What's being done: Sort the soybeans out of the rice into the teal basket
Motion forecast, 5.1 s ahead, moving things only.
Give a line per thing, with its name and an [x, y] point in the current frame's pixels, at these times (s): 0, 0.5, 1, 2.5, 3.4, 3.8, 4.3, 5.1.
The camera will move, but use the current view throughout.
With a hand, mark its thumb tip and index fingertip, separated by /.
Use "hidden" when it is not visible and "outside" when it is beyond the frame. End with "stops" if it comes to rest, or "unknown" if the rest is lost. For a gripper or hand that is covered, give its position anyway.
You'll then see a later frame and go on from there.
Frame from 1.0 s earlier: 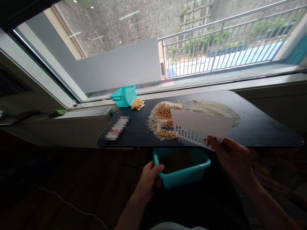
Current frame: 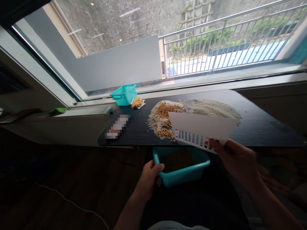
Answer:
white slotted plastic scraper: [199, 130] [200, 135] [241, 122] [220, 124] [232, 115] [207, 124] [197, 128] [197, 132]
right hand: [209, 141]/[208, 142] [212, 145]/[212, 143] [220, 145]/[221, 144] [218, 137]/[218, 141] [226, 129]/[227, 133] [208, 137]/[208, 140] [198, 140]/[201, 144] [199, 144]/[201, 146]

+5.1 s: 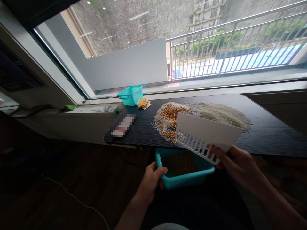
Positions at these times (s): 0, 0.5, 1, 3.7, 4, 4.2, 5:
white slotted plastic scraper: [205, 135] [203, 138] [191, 136] [158, 133] [162, 130] [187, 134] [214, 130]
teal basket with beans: [184, 167] [184, 168] [182, 167] [156, 164] [159, 165] [174, 167] [184, 169]
left hand: [169, 166]/[164, 168] [168, 167]/[164, 168] [164, 166]/[161, 167] [140, 160]/[134, 165] [142, 161]/[138, 166] [156, 164]/[151, 165] [166, 164]/[161, 166]
right hand: [207, 148]/[209, 150] [206, 150]/[208, 153] [197, 148]/[198, 154] [165, 140]/[166, 146] [169, 139]/[172, 146] [189, 145]/[190, 150] [217, 143]/[216, 146]

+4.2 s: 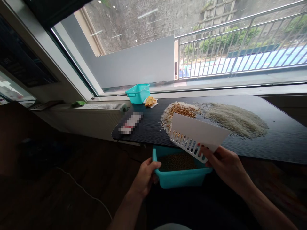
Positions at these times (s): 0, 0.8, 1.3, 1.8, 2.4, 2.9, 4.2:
white slotted plastic scraper: [196, 135] [225, 132] [219, 133] [225, 139] [227, 146] [209, 141] [203, 135]
teal basket with beans: [181, 167] [191, 170] [192, 170] [191, 170] [191, 170] [190, 170] [187, 169]
left hand: [163, 163]/[157, 164] [173, 164]/[167, 166] [174, 165]/[167, 166] [173, 165]/[167, 166] [173, 164]/[167, 167] [171, 165]/[167, 166] [169, 164]/[164, 165]
right hand: [198, 146]/[198, 152] [228, 146]/[226, 149] [221, 145]/[220, 149] [229, 153]/[225, 154] [234, 158]/[230, 161] [214, 154]/[213, 160] [210, 148]/[209, 153]

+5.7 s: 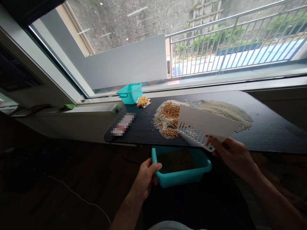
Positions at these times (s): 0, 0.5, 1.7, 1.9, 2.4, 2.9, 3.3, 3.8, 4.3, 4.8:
white slotted plastic scraper: [205, 127] [205, 130] [224, 134] [220, 131] [213, 129] [212, 133] [208, 135] [211, 134] [170, 131] [204, 133]
teal basket with beans: [180, 166] [181, 166] [181, 166] [181, 166] [181, 166] [182, 166] [182, 166] [179, 166] [163, 163] [181, 167]
left hand: [162, 163]/[158, 166] [163, 163]/[158, 165] [164, 162]/[158, 165] [163, 163]/[158, 165] [163, 163]/[158, 165] [163, 163]/[159, 166] [164, 163]/[158, 166] [162, 163]/[157, 166] [147, 160]/[141, 163] [161, 162]/[156, 165]
right hand: [206, 137]/[206, 143] [208, 141]/[207, 145] [229, 147]/[227, 148] [223, 144]/[222, 145] [219, 138]/[216, 142] [219, 144]/[216, 146] [215, 147]/[211, 147] [212, 145]/[210, 147] [177, 140]/[180, 148] [207, 145]/[205, 149]

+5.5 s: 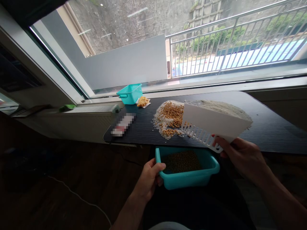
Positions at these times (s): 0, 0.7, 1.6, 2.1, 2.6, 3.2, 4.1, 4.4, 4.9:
white slotted plastic scraper: [213, 127] [221, 130] [224, 134] [226, 137] [219, 128] [216, 126] [211, 126] [205, 127] [205, 128]
right hand: [215, 137]/[213, 142] [223, 142]/[221, 144] unknown

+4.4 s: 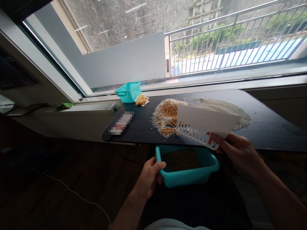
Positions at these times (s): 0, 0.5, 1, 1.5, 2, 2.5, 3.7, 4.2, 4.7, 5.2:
white slotted plastic scraper: [205, 126] [204, 126] [203, 127] [196, 129] [196, 134] [211, 124] [201, 126] [200, 128] [196, 130] [195, 130]
right hand: [209, 133]/[209, 139] [209, 134]/[209, 140] [208, 136]/[207, 140] [202, 138]/[203, 145] [207, 143]/[206, 150] [211, 135]/[210, 140] [205, 133]/[206, 138] [205, 135]/[204, 138] [205, 138]/[205, 143] [204, 138]/[201, 141]

